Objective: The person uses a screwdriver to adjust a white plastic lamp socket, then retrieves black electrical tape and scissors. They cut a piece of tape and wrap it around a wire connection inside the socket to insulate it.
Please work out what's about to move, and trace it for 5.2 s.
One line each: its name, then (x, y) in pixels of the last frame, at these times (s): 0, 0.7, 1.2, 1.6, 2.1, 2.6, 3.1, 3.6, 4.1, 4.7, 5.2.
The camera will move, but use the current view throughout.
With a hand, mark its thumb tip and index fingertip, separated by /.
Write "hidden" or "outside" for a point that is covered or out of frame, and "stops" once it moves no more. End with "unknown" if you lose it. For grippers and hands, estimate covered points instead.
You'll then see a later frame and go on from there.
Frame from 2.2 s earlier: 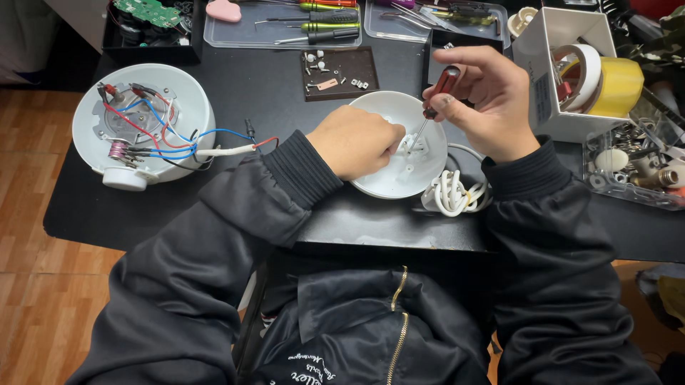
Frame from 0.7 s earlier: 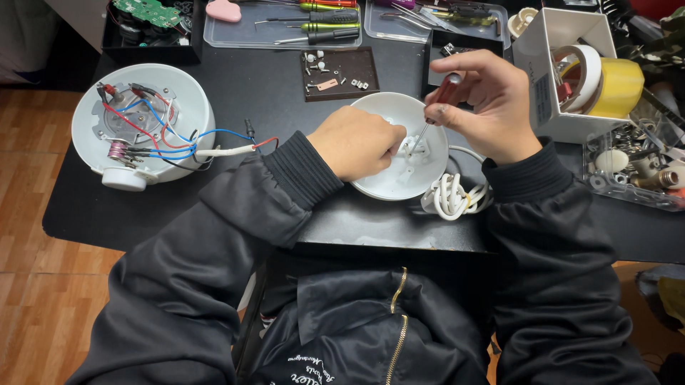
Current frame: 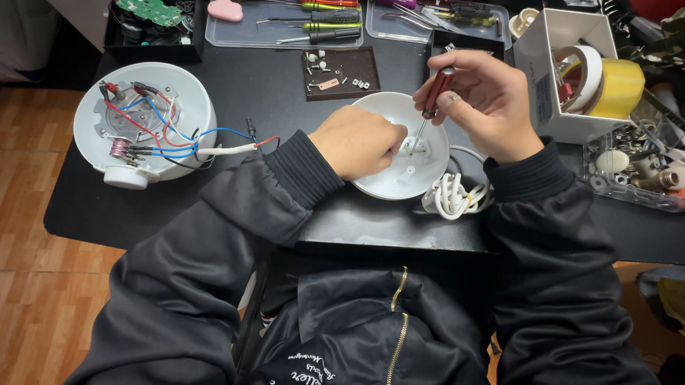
red-handled screwdriver: (430, 105) (440, 107) (443, 111) (435, 105) (439, 110) (503, 55) (466, 78) (450, 95) (445, 105) (443, 108) (443, 112)
white bowl-shaped plastic housing: (397, 145) (398, 146) (398, 146) (397, 146) (398, 147) (398, 147) (395, 148) (394, 146) (392, 145) (422, 148) (422, 148)
short yellow wire with black sleeve: hidden hidden hidden hidden hidden hidden (386, 143) (377, 139) (379, 141) (363, 106) (351, 80)
left hand: (382, 150)/(381, 153) (384, 150)/(383, 152) (385, 150)/(384, 152) (383, 151)/(383, 153) (384, 151)/(383, 154) (382, 152)/(388, 147) (383, 125)/(389, 125) (355, 119)/(374, 124) (359, 133)/(374, 131) (336, 8)/outside (334, 77)/(346, 79)
right hand: (437, 93)/(431, 64) (426, 115)/(452, 79) (435, 127)/(461, 78) (449, 94)/(438, 70) (445, 110)/(443, 80) (519, 46)/(522, 16) (448, 89)/(453, 75) (437, 104)/(440, 91) (438, 116)/(435, 97) (434, 114)/(432, 105) (434, 120)/(429, 112)

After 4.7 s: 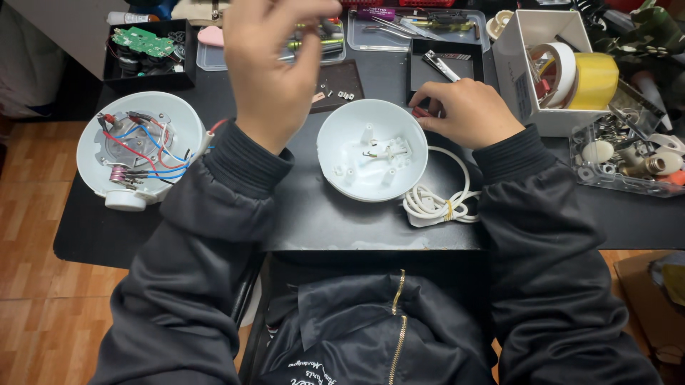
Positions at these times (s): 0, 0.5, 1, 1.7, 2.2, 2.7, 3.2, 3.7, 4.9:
red-handled screwdriver: (422, 112) (426, 115) (437, 133) stops
short yellow wire with black sleeve: (346, 117) (333, 92) (327, 100) (315, 113) stops
black electrical tape roll: hidden hidden hidden hidden hidden hidden (524, 174) (516, 141) (385, 60)
left hand: (305, 30)/(335, 13) (319, 91)/(331, 92) (353, 91)/(335, 114) (308, 19)/outside (358, 62)/outside (353, 86)/(339, 49) (358, 87)/(337, 41) (363, 83)/(356, 31) (361, 71)/(360, 62)
right hand: (416, 119)/(414, 110) (418, 124)/(412, 117) (422, 97)/(417, 88) (523, 18)/outside (498, 23)/outside (436, 98)/(453, 46) (616, 111)/(649, 60) (498, 161)/(505, 118) (387, 83)/(387, 35)

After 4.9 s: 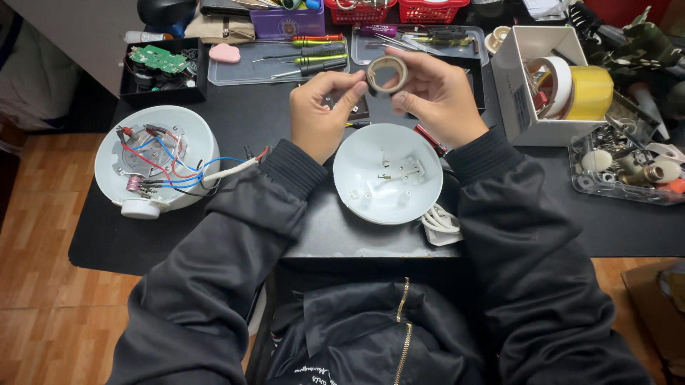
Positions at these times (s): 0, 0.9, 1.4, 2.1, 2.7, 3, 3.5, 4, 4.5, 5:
black electrical tape roll: (386, 75) (376, 81) (369, 96) (368, 99) (374, 106) (372, 107) (372, 110) (374, 111) (376, 115) (371, 106)
left hand: (363, 85)/(362, 77) (369, 87)/(365, 73) (364, 85)/(376, 68) (383, 109)/(382, 75) (386, 114)/(395, 96) (385, 115)/(391, 96) (388, 119)/(391, 99) (390, 121)/(389, 98) (392, 122)/(394, 105) (382, 108)/(389, 94)
right hand: (389, 97)/(388, 52) (396, 84)/(391, 77) (384, 106)/(384, 81) (389, 97)/(389, 90) (398, 91)/(390, 90) (400, 103)/(384, 90) (399, 110)/(383, 103) (401, 111)/(386, 109) (402, 107)/(391, 116) (392, 104)/(389, 90)

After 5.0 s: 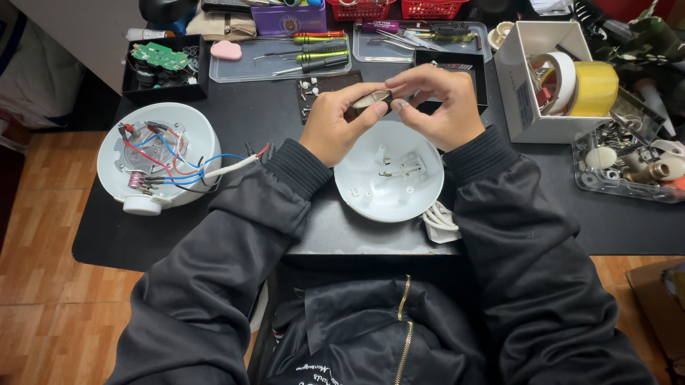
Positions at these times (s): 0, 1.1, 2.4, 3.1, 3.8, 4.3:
left hand: (383, 105)/(390, 90) (393, 122)/(393, 97) (378, 100)/(391, 103) (391, 110)/(376, 79) (398, 123)/(372, 84) (399, 121)/(376, 90)
right hand: (393, 100)/(390, 86) (410, 101)/(397, 107) (398, 89)/(402, 95) (393, 83)/(396, 85) (396, 87)/(398, 89) (406, 81)/(407, 87)

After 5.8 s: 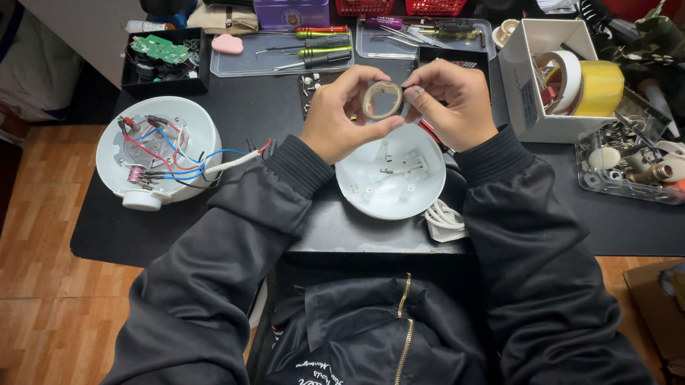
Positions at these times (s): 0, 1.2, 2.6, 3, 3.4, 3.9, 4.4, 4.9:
black electrical tape roll: (382, 101) (389, 102) (399, 102) (389, 97) (385, 97) (369, 92) (355, 82) (360, 85)
left hand: (403, 122)/(387, 87) (406, 116)/(396, 96) (406, 118)/(414, 98) (375, 105)/(400, 77) (391, 102)/(393, 78) (365, 83)/(373, 61) (381, 98)/(373, 72) (384, 101)/(378, 69)
right hand: (407, 89)/(408, 91) (415, 84)/(417, 92) (456, 57)/(452, 63) (460, 49)/(457, 58) (461, 44)/(458, 57) (439, 65)/(442, 71) (425, 80)/(427, 80) (427, 78)/(428, 78)

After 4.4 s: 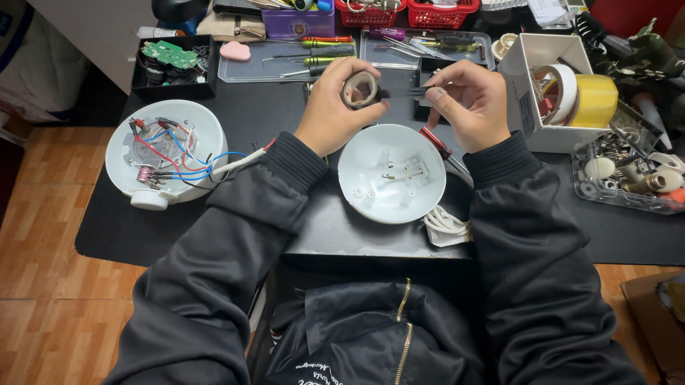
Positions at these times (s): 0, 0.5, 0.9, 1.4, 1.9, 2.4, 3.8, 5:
black electrical tape roll: (361, 90) (365, 93) (366, 111) (367, 112) (365, 106) (366, 106) (357, 92) (360, 95)
left hand: (385, 106)/(378, 81) (388, 108)/(383, 78) (392, 116)/(396, 103) (405, 123)/(404, 106) (401, 113)/(407, 98) (402, 112)/(402, 110) (388, 89)/(388, 85) (371, 77)/(365, 76)
right hand: (428, 89)/(430, 90) (430, 87)/(431, 88) (420, 90)/(422, 88) (408, 108)/(409, 104) (409, 109)/(415, 96) (420, 105)/(428, 78) (409, 114)/(396, 81) (447, 89)/(451, 80)

